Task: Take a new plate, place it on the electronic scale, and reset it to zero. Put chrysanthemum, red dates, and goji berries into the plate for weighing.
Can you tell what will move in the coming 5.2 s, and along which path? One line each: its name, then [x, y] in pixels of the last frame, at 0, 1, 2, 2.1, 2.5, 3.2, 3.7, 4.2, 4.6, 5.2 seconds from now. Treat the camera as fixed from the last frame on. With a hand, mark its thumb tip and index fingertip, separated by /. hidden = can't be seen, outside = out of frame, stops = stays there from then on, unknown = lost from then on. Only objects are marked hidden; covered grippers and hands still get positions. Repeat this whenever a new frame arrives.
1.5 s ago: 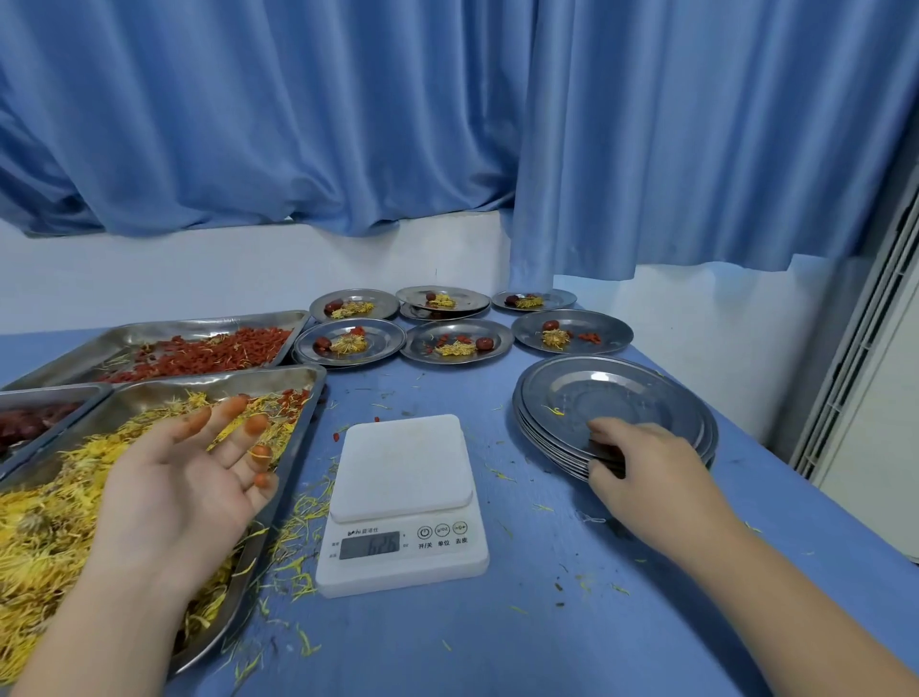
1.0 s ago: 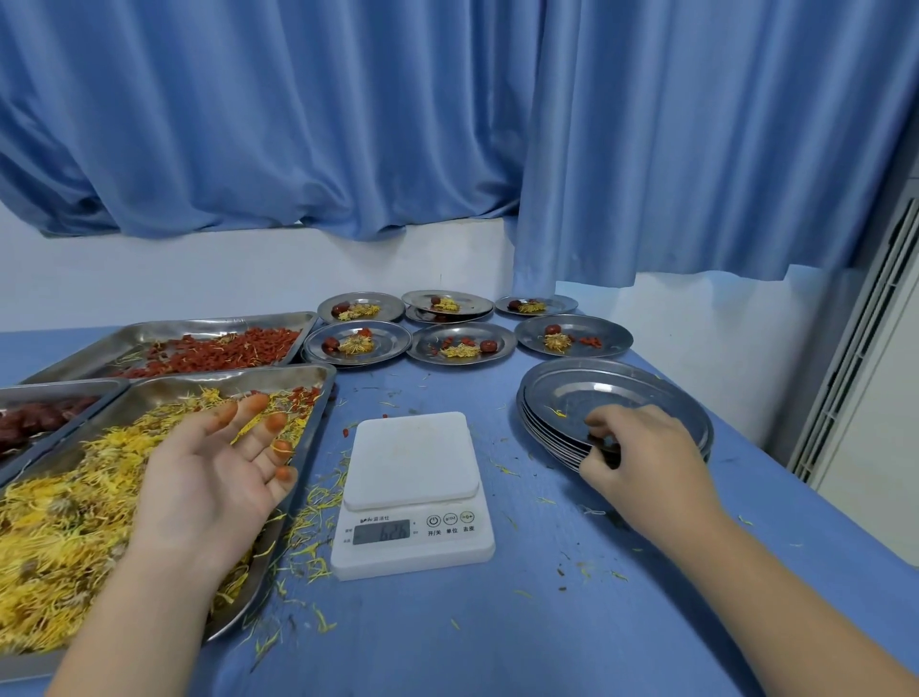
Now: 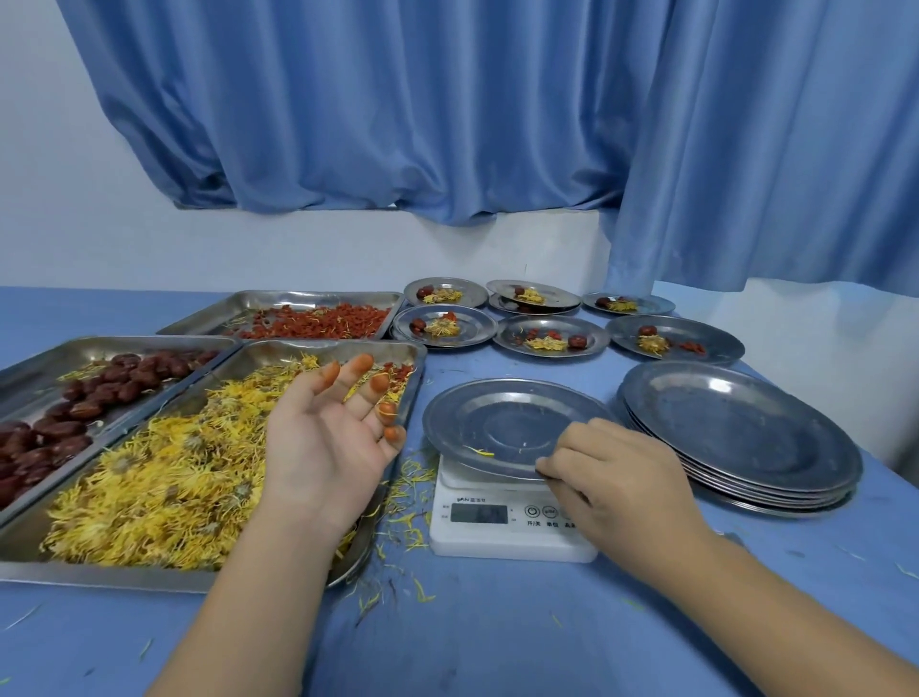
pinch of yellow chrysanthemum: hidden hidden hidden hidden hidden hidden hidden [310, 369] [285, 410] [405, 366]
left hand: [347, 367]/[375, 363] [361, 373]/[393, 368] [427, 396]/[452, 389] [442, 406]/[466, 398] [452, 407]/[468, 389] [313, 447]/[339, 429] [311, 383]/[322, 368] [294, 393]/[322, 389] [301, 436]/[306, 416] [409, 360]/[400, 387]
right hand: [560, 465]/[556, 477] [570, 548]/[560, 504] [617, 482]/[604, 486] [620, 477]/[613, 491] [590, 481]/[568, 494] [595, 485]/[579, 506] [594, 484]/[577, 509] [594, 487]/[573, 513] [592, 486]/[572, 514] [598, 478]/[578, 502]

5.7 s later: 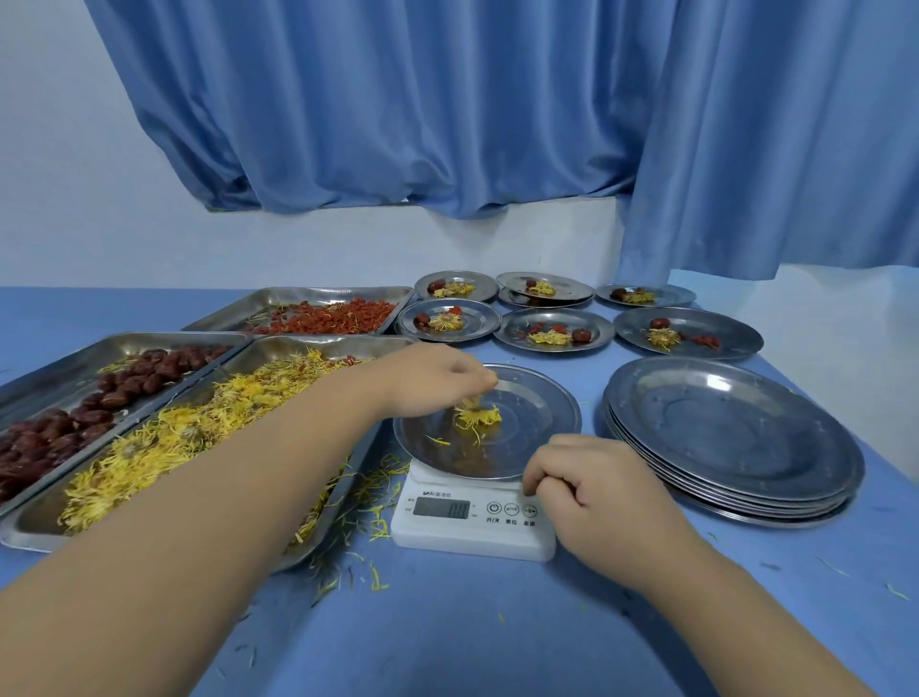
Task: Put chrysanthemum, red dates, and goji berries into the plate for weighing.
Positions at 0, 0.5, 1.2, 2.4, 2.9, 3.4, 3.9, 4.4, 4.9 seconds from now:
dried red date: hidden hidden hidden hidden [276, 363] [459, 406] [487, 427] stops
left hand: [498, 370]/[489, 392] [455, 338]/[472, 351] [215, 330]/[229, 339] [67, 432]/[99, 425] [279, 381]/[299, 362] [461, 416]/[482, 397] [448, 397]/[463, 387] [335, 332]/[343, 333] [307, 300]/[312, 300]
right hand: [556, 479]/[528, 502] [556, 481]/[532, 503] [357, 460]/[339, 474] [369, 475]/[352, 489] [501, 404]/[459, 402] [547, 393]/[515, 382] [537, 392]/[503, 385] [471, 317]/[443, 305] [445, 302]/[428, 300]

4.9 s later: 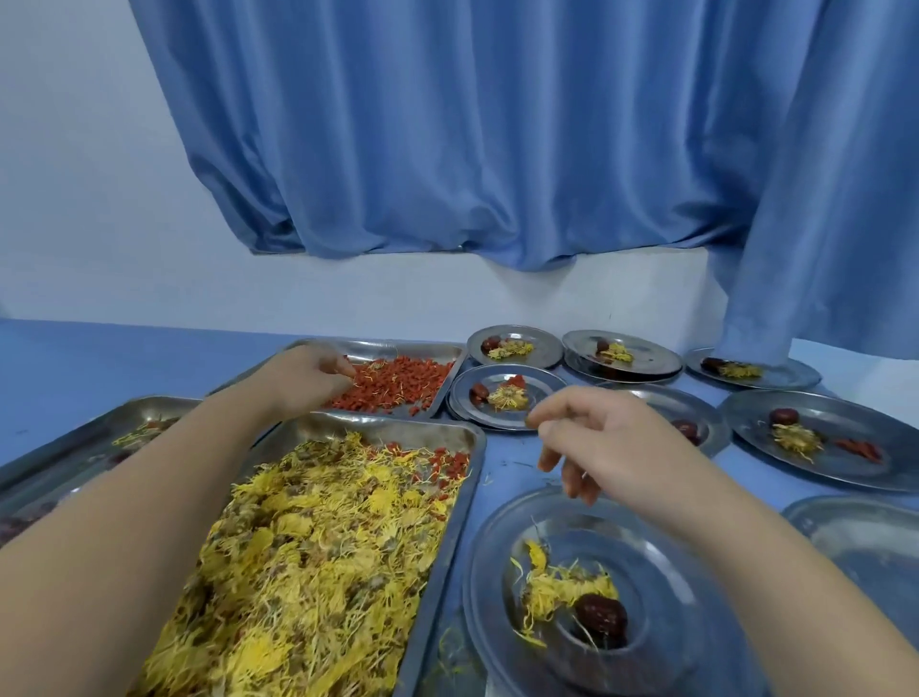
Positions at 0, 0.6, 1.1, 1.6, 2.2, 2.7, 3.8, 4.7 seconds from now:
pinch of goji berries: hidden hidden hidden hidden [411, 386] [434, 381] [689, 550] [623, 592]
left hand: [350, 380]/[356, 378] [390, 384]/[379, 373] [366, 401]/[377, 409] [404, 379]/[402, 372] [398, 388]/[401, 385] [417, 386]/[426, 383] [612, 521]/[634, 504] [605, 484]/[619, 493]
right hand: [542, 425]/[519, 422] [565, 412]/[544, 405] [553, 425]/[532, 424] [569, 407]/[546, 405] [573, 407]/[555, 419] [585, 393]/[565, 403] [633, 439]/[625, 448] [688, 440]/[678, 441]

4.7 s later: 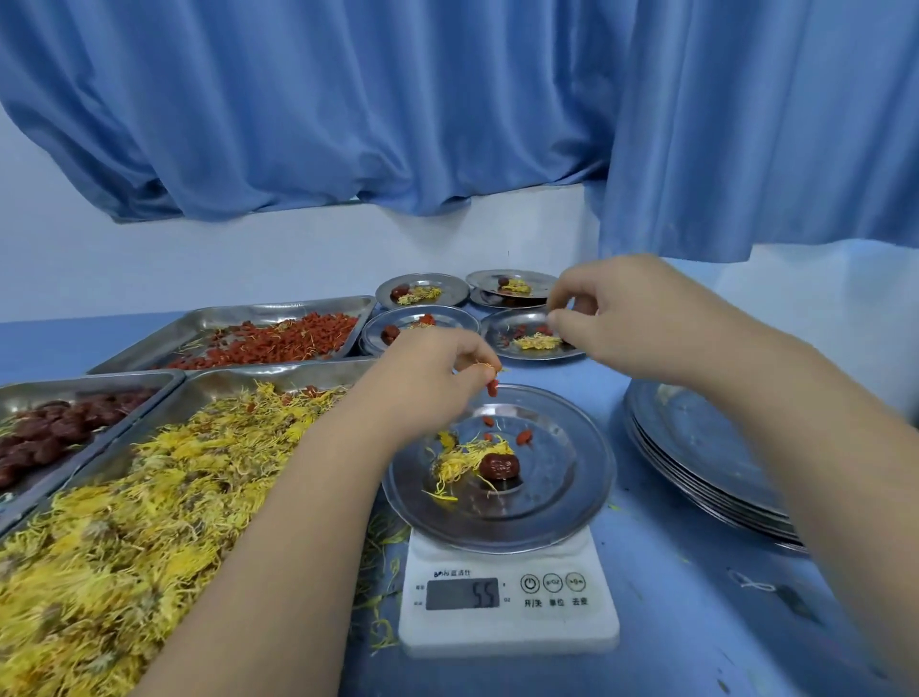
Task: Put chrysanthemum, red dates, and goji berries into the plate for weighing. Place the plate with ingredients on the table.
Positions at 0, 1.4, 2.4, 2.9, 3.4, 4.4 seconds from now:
small round steel plate: [498, 466] [498, 466] [499, 461] [522, 404] [538, 281] [525, 327]
pinch of goji berries: [494, 410] [549, 325] stops
left hand: [493, 363]/[505, 368] [479, 379]/[528, 366] [371, 391]/[391, 380] [352, 375]/[384, 360] [334, 370]/[369, 353] [326, 365]/[364, 348]
right hand: [549, 308]/[545, 313] [602, 464]/[580, 453] [600, 473]/[604, 460] [615, 427]/[634, 422] [595, 303]/[592, 283] [554, 336]/[555, 330]

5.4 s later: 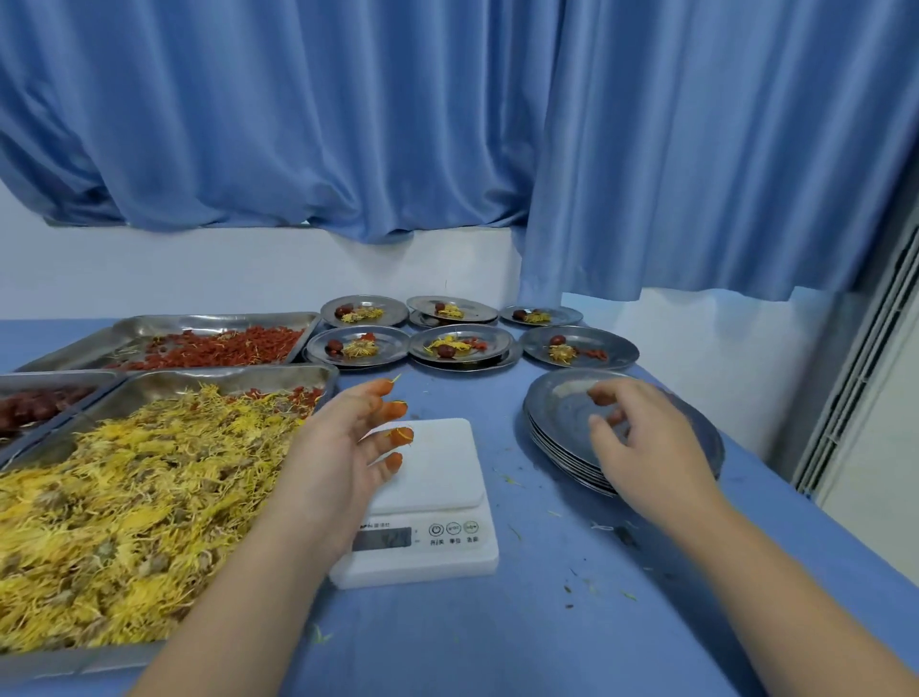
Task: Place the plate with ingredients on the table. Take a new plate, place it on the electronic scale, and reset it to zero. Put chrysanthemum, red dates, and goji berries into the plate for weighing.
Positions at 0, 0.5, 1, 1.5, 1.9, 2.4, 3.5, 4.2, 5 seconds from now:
round steel plate: [623, 420] [623, 421] [627, 422] [576, 388] [462, 436] [437, 448] [414, 443] stops
left hand: [379, 393]/[398, 381] [373, 418]/[396, 397] [340, 419]/[374, 403] [330, 418]/[359, 405] [284, 422]/[303, 400] [283, 424]/[300, 400] [282, 424]/[294, 399] [293, 418]/[309, 397] [323, 392]/[331, 376]
right hand: [590, 416]/[581, 399] [586, 464]/[577, 430] [599, 457]/[579, 446] [614, 443]/[605, 444] [530, 478]/[516, 490] [482, 510]/[482, 508] [480, 560]/[473, 531] [483, 534]/[494, 533] [431, 475]/[487, 515]

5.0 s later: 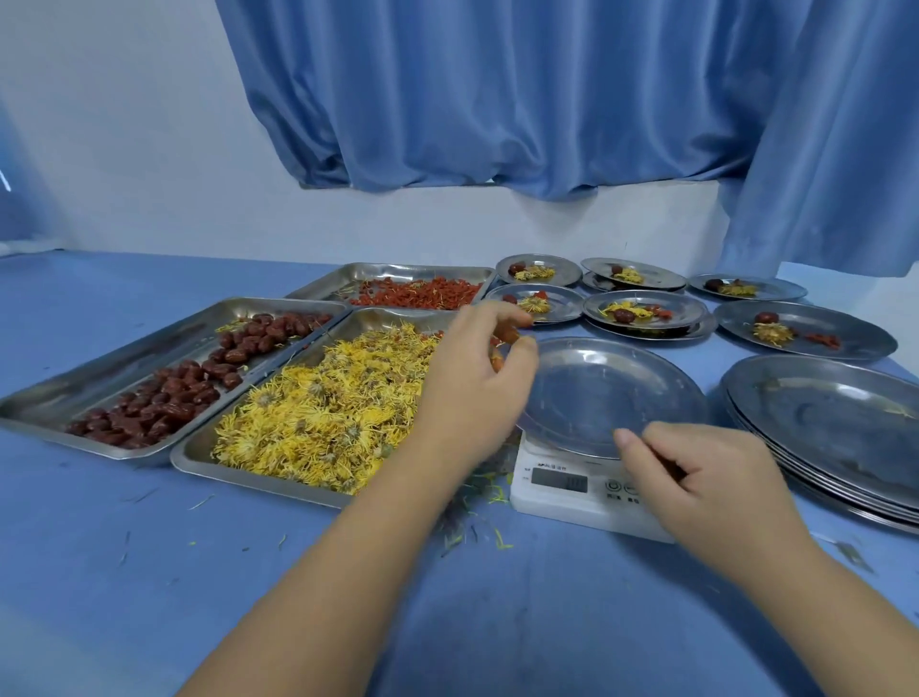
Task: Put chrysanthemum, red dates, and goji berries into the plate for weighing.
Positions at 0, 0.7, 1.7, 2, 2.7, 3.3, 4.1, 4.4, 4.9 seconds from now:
pinch of yellow chrysanthemum: hidden hidden [386, 352] [387, 340] [386, 322] [394, 353] [386, 326] [433, 296] [589, 369]
left hand: [529, 333]/[537, 319] [310, 397]/[312, 388] [368, 339]/[381, 340] [383, 339]/[391, 345] [393, 324]/[371, 350] [401, 351]/[371, 368] [396, 327]/[371, 345] [445, 290]/[433, 316] [594, 371]/[597, 351]
right hand: [627, 427]/[684, 480] [590, 454]/[658, 494] [596, 452]/[659, 491] [591, 454]/[660, 493] [586, 460]/[656, 498] [589, 456]/[658, 495] [592, 455]/[658, 495] [599, 447]/[662, 489] [596, 439]/[673, 479]

